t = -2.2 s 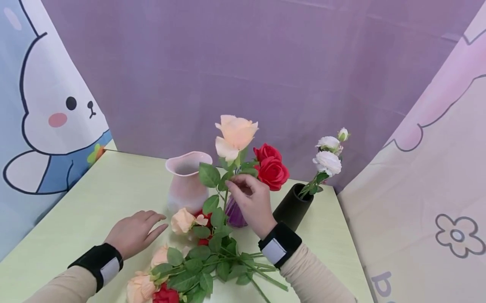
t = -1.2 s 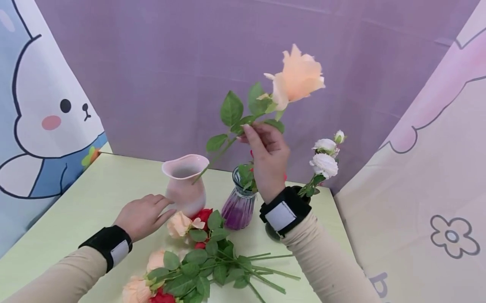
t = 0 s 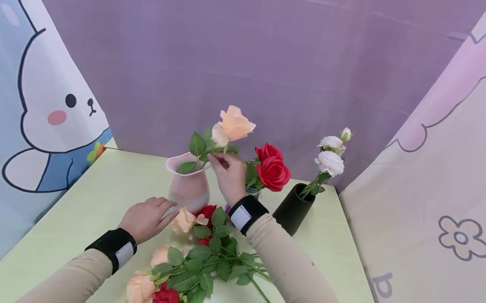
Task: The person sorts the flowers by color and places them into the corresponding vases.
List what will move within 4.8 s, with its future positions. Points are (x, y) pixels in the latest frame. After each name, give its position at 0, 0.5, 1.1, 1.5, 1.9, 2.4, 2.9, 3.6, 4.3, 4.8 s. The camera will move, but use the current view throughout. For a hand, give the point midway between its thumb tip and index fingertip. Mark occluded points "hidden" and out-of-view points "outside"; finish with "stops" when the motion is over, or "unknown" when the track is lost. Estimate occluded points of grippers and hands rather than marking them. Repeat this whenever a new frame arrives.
peach rose: (231, 128) (215, 135) stops
peach rose: (141, 288) (141, 288) (141, 288) (141, 288) (141, 288) (141, 288) (141, 288) (144, 289) (133, 286) (133, 262)
left hand: (176, 208) (175, 214) (175, 213) (172, 215) (169, 223) (163, 236) (166, 243) (164, 248) (160, 239) (160, 240)
right hand: (212, 157) (205, 161) (211, 165) (208, 176) (203, 195) (193, 231) (199, 254) (202, 262) (199, 261) (200, 247)

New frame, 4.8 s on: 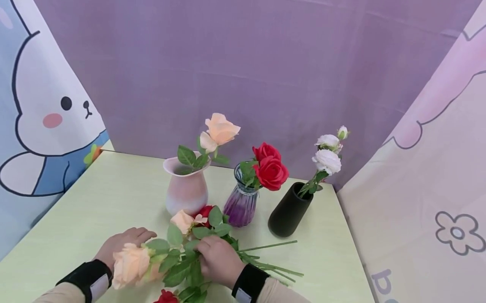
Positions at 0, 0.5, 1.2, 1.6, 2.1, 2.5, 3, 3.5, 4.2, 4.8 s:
peach rose: (132, 264) (156, 208) (180, 165) (194, 143) (231, 108) (267, 84) (319, 75) (288, 97) (232, 143) (222, 148)
left hand: (159, 241) (164, 234) (167, 227) (166, 220) (170, 209) (173, 202) (177, 196) (180, 200) (181, 207) (186, 209)
right hand: (199, 247) (208, 221) (217, 197) (219, 183) (226, 162) (235, 145) (247, 129) (235, 137) (208, 162) (209, 160)

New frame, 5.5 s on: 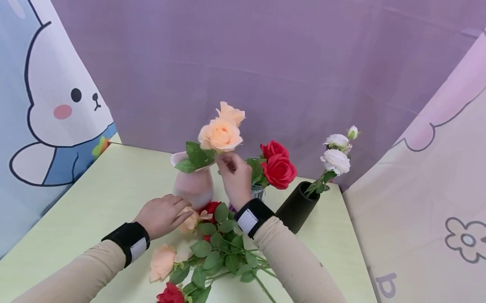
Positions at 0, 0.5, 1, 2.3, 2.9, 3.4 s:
red rose: (171, 294) (171, 294) (171, 294) (171, 293) (168, 289) (215, 228)
left hand: (190, 209) (183, 211) (180, 220) (177, 240) (174, 236) (176, 232)
right hand: (220, 159) (230, 186) (225, 218) (213, 279) (215, 265) (231, 231)

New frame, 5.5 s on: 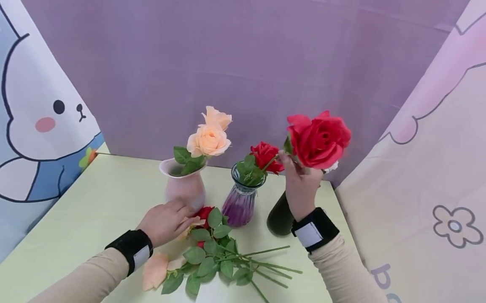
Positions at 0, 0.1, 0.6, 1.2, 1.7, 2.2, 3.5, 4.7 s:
red rose: hidden hidden hidden (265, 157) (256, 156) (247, 175) (243, 178) (243, 178)
left hand: (193, 216) (194, 216) (199, 220) (202, 223) (202, 224) (197, 222) (175, 232) (170, 244)

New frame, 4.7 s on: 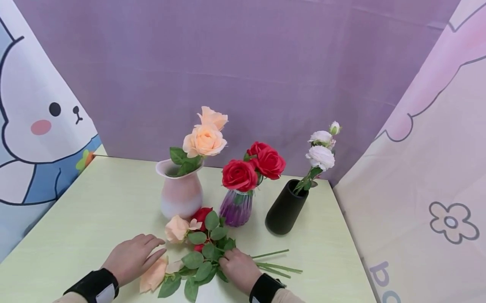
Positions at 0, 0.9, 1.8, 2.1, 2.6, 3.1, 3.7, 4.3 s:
peach rose: (154, 274) (156, 264) (157, 229) (189, 173) (232, 129) (330, 109) (323, 116) hidden
left hand: (167, 243) (161, 241) (154, 233) (160, 227) (163, 216) (167, 214) (169, 217) unknown
right hand: (222, 258) (217, 260) (217, 237) (221, 219) (223, 192) (236, 164) (233, 157) unknown

